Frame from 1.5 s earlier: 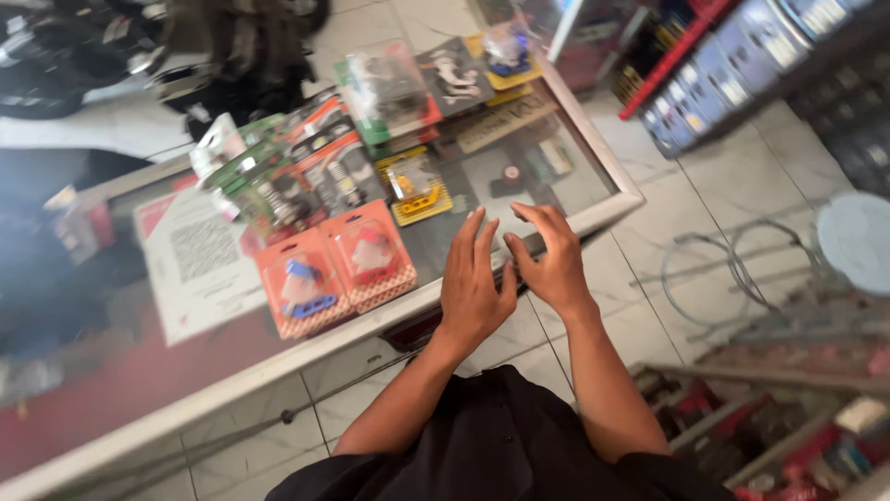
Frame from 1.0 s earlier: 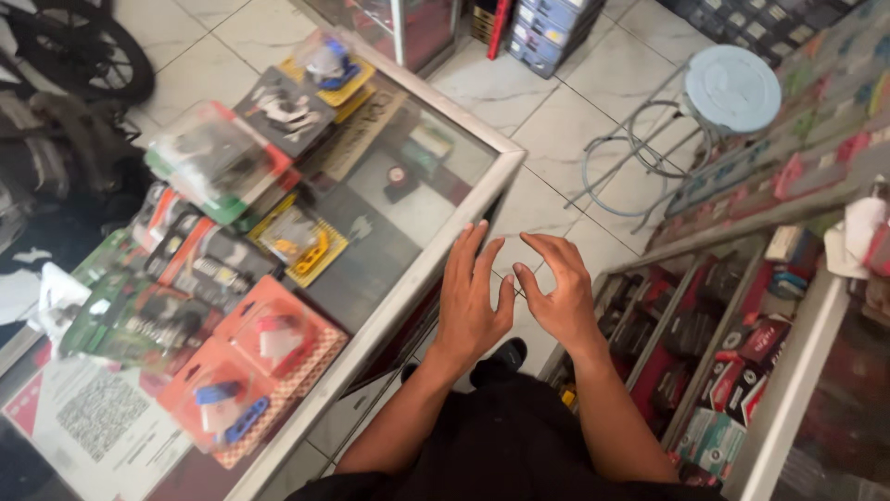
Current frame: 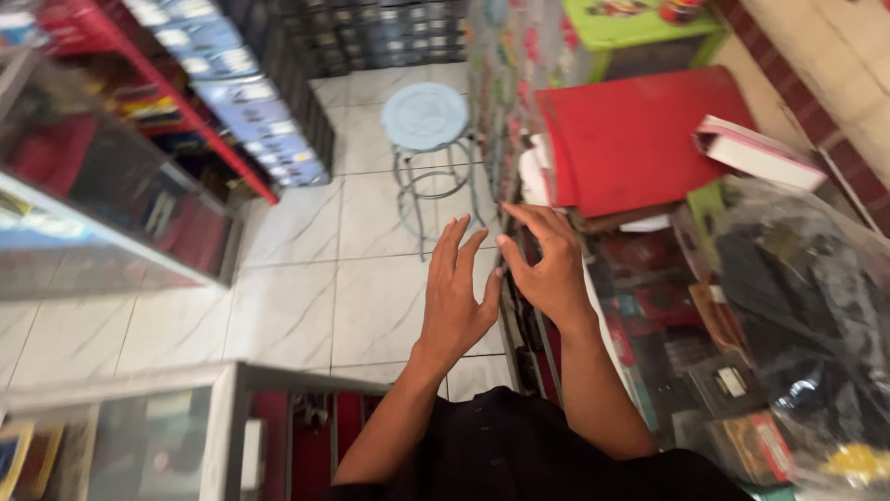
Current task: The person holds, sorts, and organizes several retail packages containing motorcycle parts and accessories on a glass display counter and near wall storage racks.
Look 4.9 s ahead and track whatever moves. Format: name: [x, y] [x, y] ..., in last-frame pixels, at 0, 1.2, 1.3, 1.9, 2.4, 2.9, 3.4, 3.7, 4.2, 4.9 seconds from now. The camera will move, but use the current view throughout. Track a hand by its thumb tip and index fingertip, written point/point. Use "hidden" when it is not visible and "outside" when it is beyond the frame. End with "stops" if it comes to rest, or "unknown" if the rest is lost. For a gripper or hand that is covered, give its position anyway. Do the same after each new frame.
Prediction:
red HVS roller weight pack: hidden outside outside outside outside outside outside outside [610, 68] [428, 224]
left hand: [495, 271]/[482, 230] [673, 113]/[697, 66] [690, 101]/[714, 53] outside outside outside outside outside [587, 124]/[582, 107] [433, 255]/[399, 220]
right hand: [501, 237]/[506, 203] [687, 106]/[713, 78] [702, 93]/[734, 64] outside outside outside outside [757, 22]/outside [608, 115]/[645, 82] [451, 250]/[463, 201]

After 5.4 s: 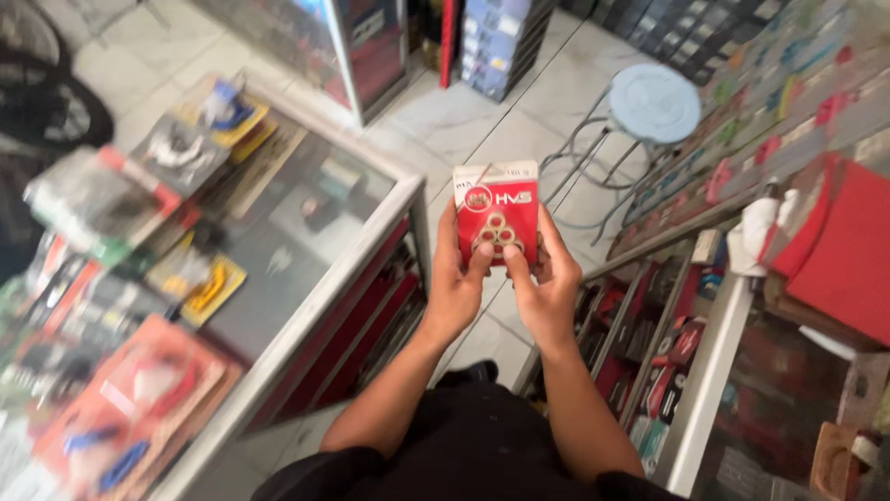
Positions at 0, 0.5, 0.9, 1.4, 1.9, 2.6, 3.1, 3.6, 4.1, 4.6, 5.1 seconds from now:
red HVS roller weight pack: [496, 212] [369, 273] [318, 285] [286, 252] [260, 223] [258, 218] [245, 227] [236, 230] [233, 227] [226, 232] [247, 232]
yellow checkered pack with yellow part: [195, 278] [195, 278] [195, 278] [195, 278] [195, 278] [206, 279] [209, 306] [217, 298] stops
left hand: [490, 242]/[461, 191] [374, 298]/[331, 260] [326, 306]/[284, 270] [308, 283]/[256, 263] [302, 253]/[258, 240] [275, 270]/[226, 262] [294, 270]/[243, 254] [305, 279]/[253, 243] [296, 285]/[250, 248] [290, 285]/[249, 250] [343, 279]/[314, 245]
right hand: [509, 246]/[537, 198] [393, 306]/[409, 242] [341, 326]/[324, 270] [316, 288]/[289, 239] [292, 249]/[264, 209] [285, 245]/[261, 204] [271, 247]/[256, 211] [262, 245]/[245, 216] [263, 243]/[245, 212] [258, 226]/[249, 204] [352, 237]/[337, 216]

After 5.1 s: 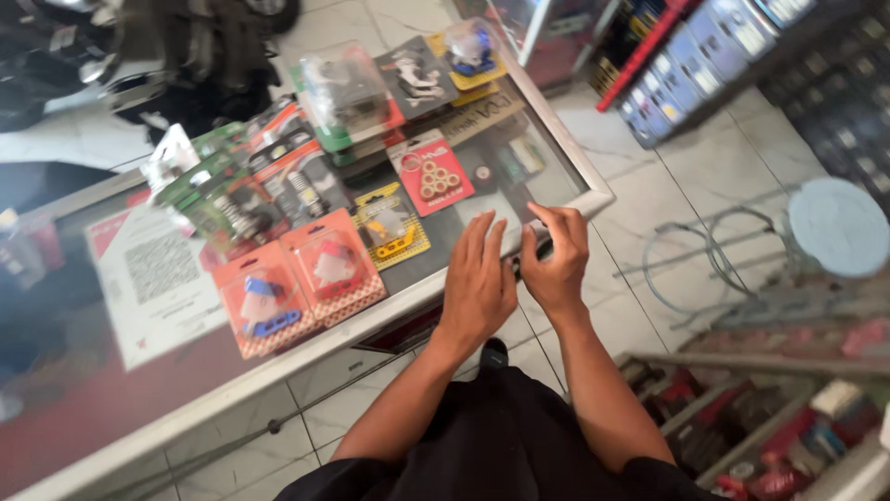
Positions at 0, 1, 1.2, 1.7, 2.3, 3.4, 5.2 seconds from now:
left hand: [505, 264]/[500, 221] [729, 315]/[763, 275] [818, 338]/[864, 300] outside outside outside unknown
right hand: [529, 228]/[530, 204] [763, 309]/[788, 292] [857, 335]/outside outside outside outside outside

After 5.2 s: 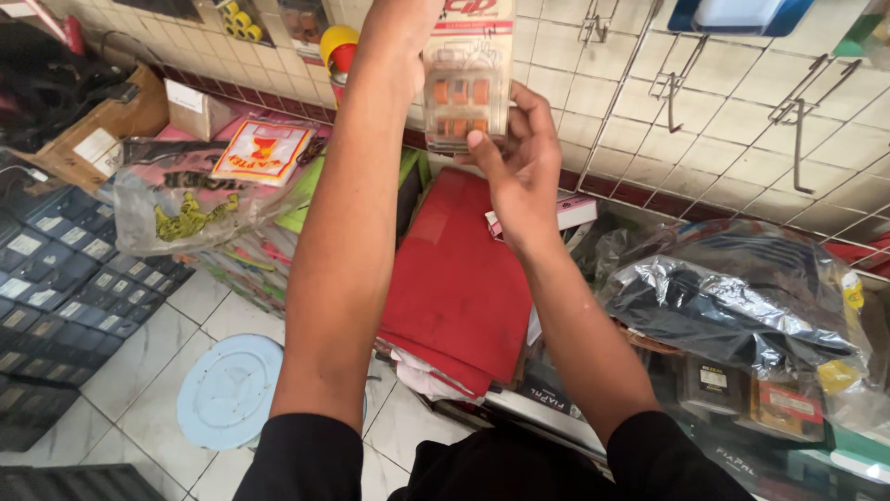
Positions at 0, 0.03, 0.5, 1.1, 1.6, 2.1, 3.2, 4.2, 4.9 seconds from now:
cream pack of orange rollers: [469, 67] [467, 66] [455, 63] [440, 93] [407, 317] [428, 467] outside outside outside
right hand: [474, 136]/[501, 87] [473, 136]/[498, 86] [463, 114]/[484, 63] [453, 171]/[475, 123] [432, 382]/[441, 302] outside/[442, 479] outside outside outside

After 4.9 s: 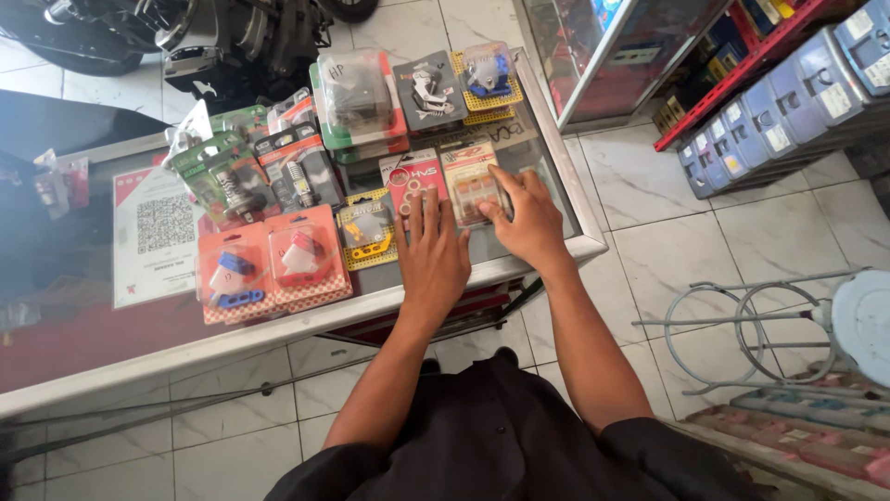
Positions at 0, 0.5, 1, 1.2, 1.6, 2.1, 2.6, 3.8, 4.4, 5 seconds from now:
left hand: [466, 234]/[444, 201] [463, 234]/[439, 199] [470, 230]/[438, 199] [468, 231]/[436, 197] [452, 232]/[432, 203] [438, 242]/[409, 211] [447, 244]/[425, 210] [462, 268]/[461, 249] [559, 321]/[569, 299] [773, 387]/[804, 368]
right hand: [482, 209]/[491, 167] [476, 199]/[486, 164] [475, 201]/[483, 164] [475, 202]/[481, 165] [478, 201]/[483, 168] [477, 202]/[482, 169] [477, 202]/[482, 168] [505, 257]/[510, 234] [573, 323]/[588, 301] [798, 391]/[836, 375]

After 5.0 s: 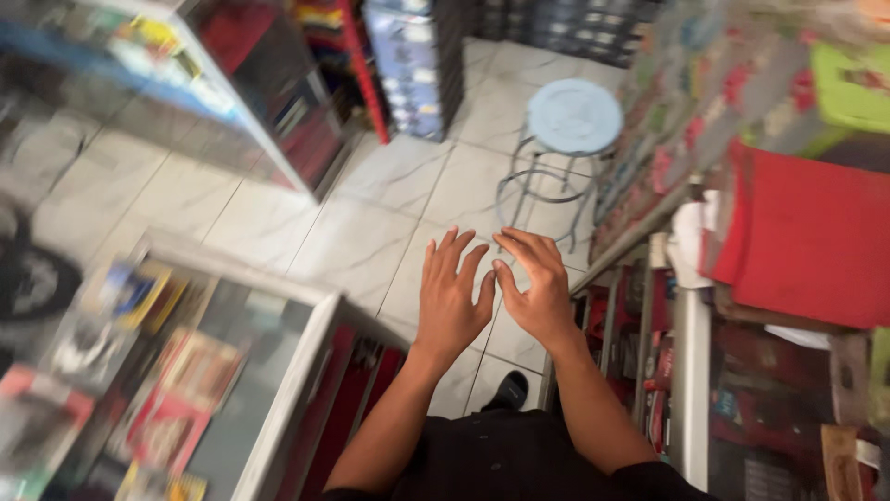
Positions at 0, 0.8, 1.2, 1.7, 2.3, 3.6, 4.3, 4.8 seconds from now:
left hand: [489, 273]/[485, 246] [614, 173]/[625, 137] [625, 123]/[634, 89] [617, 44]/[621, 24] [715, 4]/outside outside outside outside
right hand: [498, 262]/[496, 234] [631, 146]/[641, 120] [641, 103]/[654, 76] [662, 25]/outside outside outside outside outside

